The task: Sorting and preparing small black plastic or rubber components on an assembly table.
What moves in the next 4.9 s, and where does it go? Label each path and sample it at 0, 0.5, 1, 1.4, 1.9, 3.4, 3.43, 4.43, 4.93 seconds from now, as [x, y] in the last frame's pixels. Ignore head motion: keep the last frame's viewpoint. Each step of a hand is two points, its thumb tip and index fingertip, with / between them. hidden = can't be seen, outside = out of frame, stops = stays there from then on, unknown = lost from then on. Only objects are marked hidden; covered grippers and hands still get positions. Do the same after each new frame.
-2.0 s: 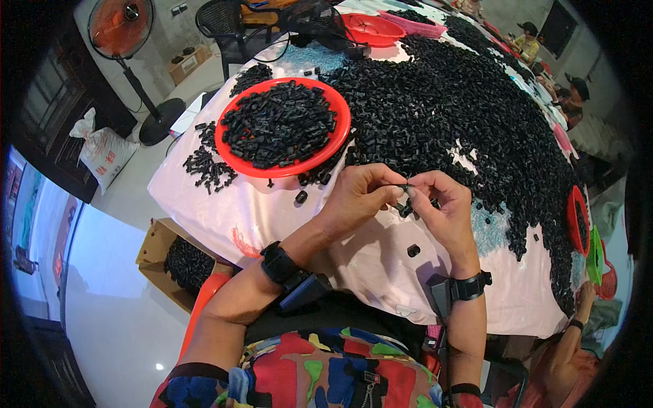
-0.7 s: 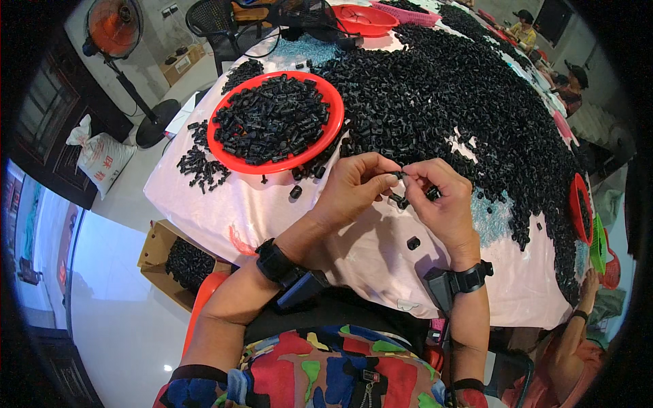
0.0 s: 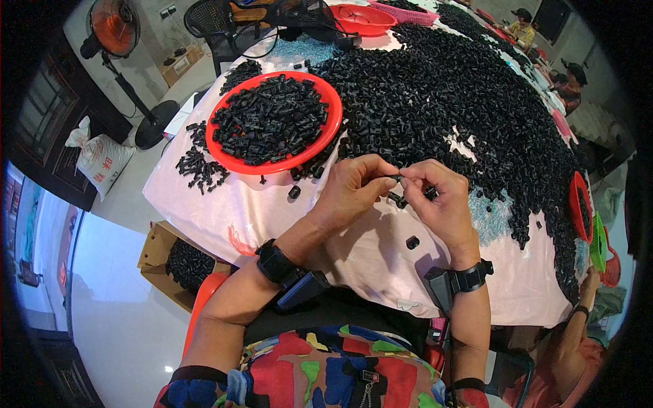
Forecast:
small black plastic shell: [396, 177] [394, 181] [392, 176] [394, 173] [397, 177] [392, 180] [393, 179] [368, 160] [372, 169]
left hand: [392, 184]/[396, 178] [390, 186]/[392, 181] [387, 177]/[391, 177] [391, 175]/[394, 180] [391, 175]/[397, 182] [392, 179]/[402, 190] [392, 181]/[402, 191] [362, 158]/[375, 157] [366, 168]/[378, 165]
right hand: [409, 181]/[405, 172] [404, 186]/[401, 178] [394, 193]/[395, 169] [391, 195]/[393, 167] [392, 192]/[393, 163] [402, 182]/[396, 170] [403, 180]/[396, 171] [398, 182]/[392, 177] [395, 185]/[395, 181]

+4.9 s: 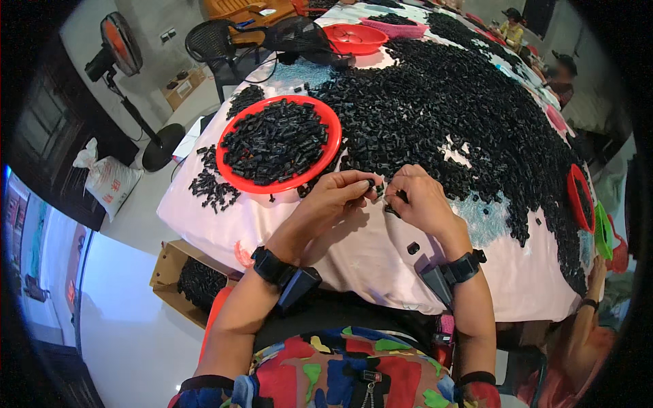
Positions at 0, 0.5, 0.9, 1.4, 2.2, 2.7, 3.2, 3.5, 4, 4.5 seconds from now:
small black plastic shell: [371, 184] [384, 193] [386, 189] [393, 189] [393, 191] [395, 189] [379, 165] [377, 169] stops
left hand: [366, 183]/[377, 180] [380, 195]/[385, 194] [380, 189]/[389, 194] [385, 191]/[397, 189] [389, 192]/[401, 192] [389, 190]/[397, 187] [376, 173]/[384, 169] [369, 172]/[373, 167] [371, 172]/[374, 167] [366, 168]/[368, 163]
right hand: [395, 197]/[394, 194] [397, 195]/[398, 191] [397, 196]/[389, 182] [401, 190]/[396, 181] [404, 187]/[401, 182] [405, 185]/[408, 185] [425, 175]/[422, 171] [418, 185]/[419, 183] [412, 196]/[407, 187] [400, 190]/[394, 179]

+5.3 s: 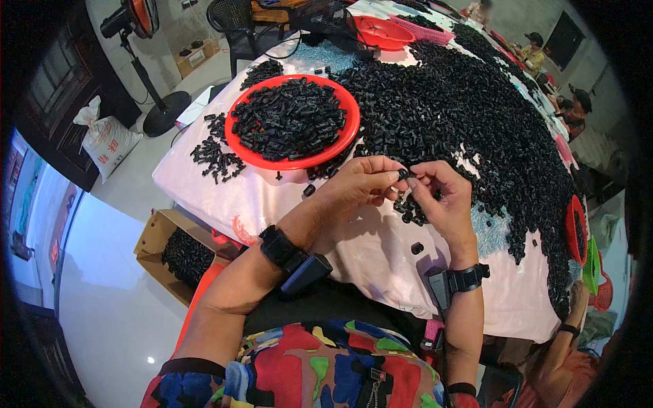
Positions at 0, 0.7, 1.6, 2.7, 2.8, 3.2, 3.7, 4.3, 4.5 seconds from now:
small black plastic shell: [403, 173] [404, 175] [406, 177] [408, 179] [408, 178] [407, 180] [405, 180] [406, 186] [405, 187]
left hand: [397, 176]/[404, 172] [399, 174]/[403, 177] [401, 177]/[406, 177] [403, 183]/[404, 180] [403, 184]/[405, 181] [403, 182]/[407, 180] [402, 184]/[405, 179] [401, 191]/[405, 186] [401, 192]/[404, 188]
right hand: [414, 180]/[414, 169] [414, 183]/[413, 169] [420, 181]/[415, 164] [414, 183]/[411, 169] [415, 183]/[411, 170] [416, 182]/[413, 172] [416, 182]/[414, 172] [416, 190]/[415, 182] [415, 192]/[413, 186]

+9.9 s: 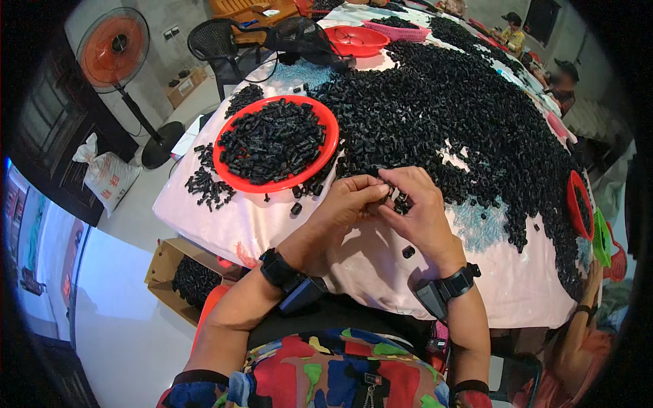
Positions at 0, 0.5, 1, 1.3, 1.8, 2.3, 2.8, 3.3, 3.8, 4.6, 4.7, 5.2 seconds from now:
small black plastic shell: [389, 188] [391, 190] [392, 193] [405, 187] [413, 185] [388, 175] hidden hidden hidden hidden hidden hidden
left hand: [384, 187]/[389, 191] [380, 185]/[391, 196] [384, 190]/[396, 204] [381, 181]/[396, 193] [388, 182]/[401, 192] [381, 169]/[392, 183] [371, 117]/[360, 101] [416, 118]/[411, 109] [413, 103]/[409, 93] [422, 119]/[424, 112] [423, 117]/[425, 109] [412, 107]/[412, 99]
right hand: [384, 205]/[385, 176] [389, 202]/[390, 176] [389, 206]/[390, 183] [394, 195]/[400, 173] [403, 190]/[411, 167] [390, 200]/[395, 170] [351, 258]/[341, 244] [276, 370]/[243, 353] [286, 335]/[261, 322] [248, 378]/[240, 359] [245, 368]/[238, 349] [252, 363]/[248, 350]

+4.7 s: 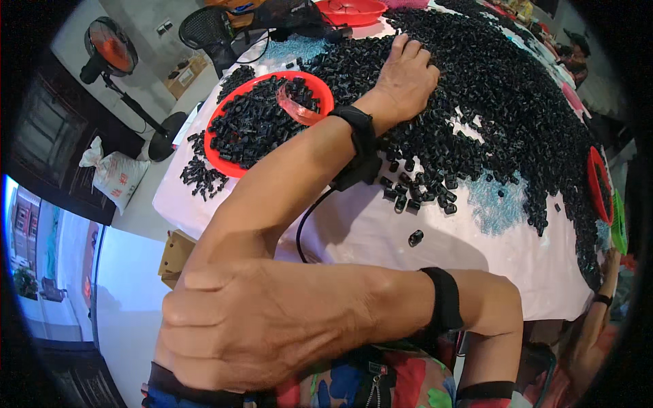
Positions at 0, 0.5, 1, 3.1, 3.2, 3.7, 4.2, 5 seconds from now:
small black plastic piece: hidden hidden hidden [445, 164] [436, 172] [416, 175] [400, 169] [396, 170]
left hand: [426, 82]/[428, 74] [412, 72]/[412, 64] [403, 54]/[394, 47] [384, 174]/[384, 174] [397, 179]/[400, 170] [410, 192]/[405, 184] unknown
right hand: [218, 371]/[211, 352] [225, 366]/[221, 353] [285, 342]/[289, 331] [446, 166]/[446, 168] [438, 168]/[437, 170] [422, 176]/[423, 177] [410, 174]/[410, 172] [404, 177]/[404, 175]

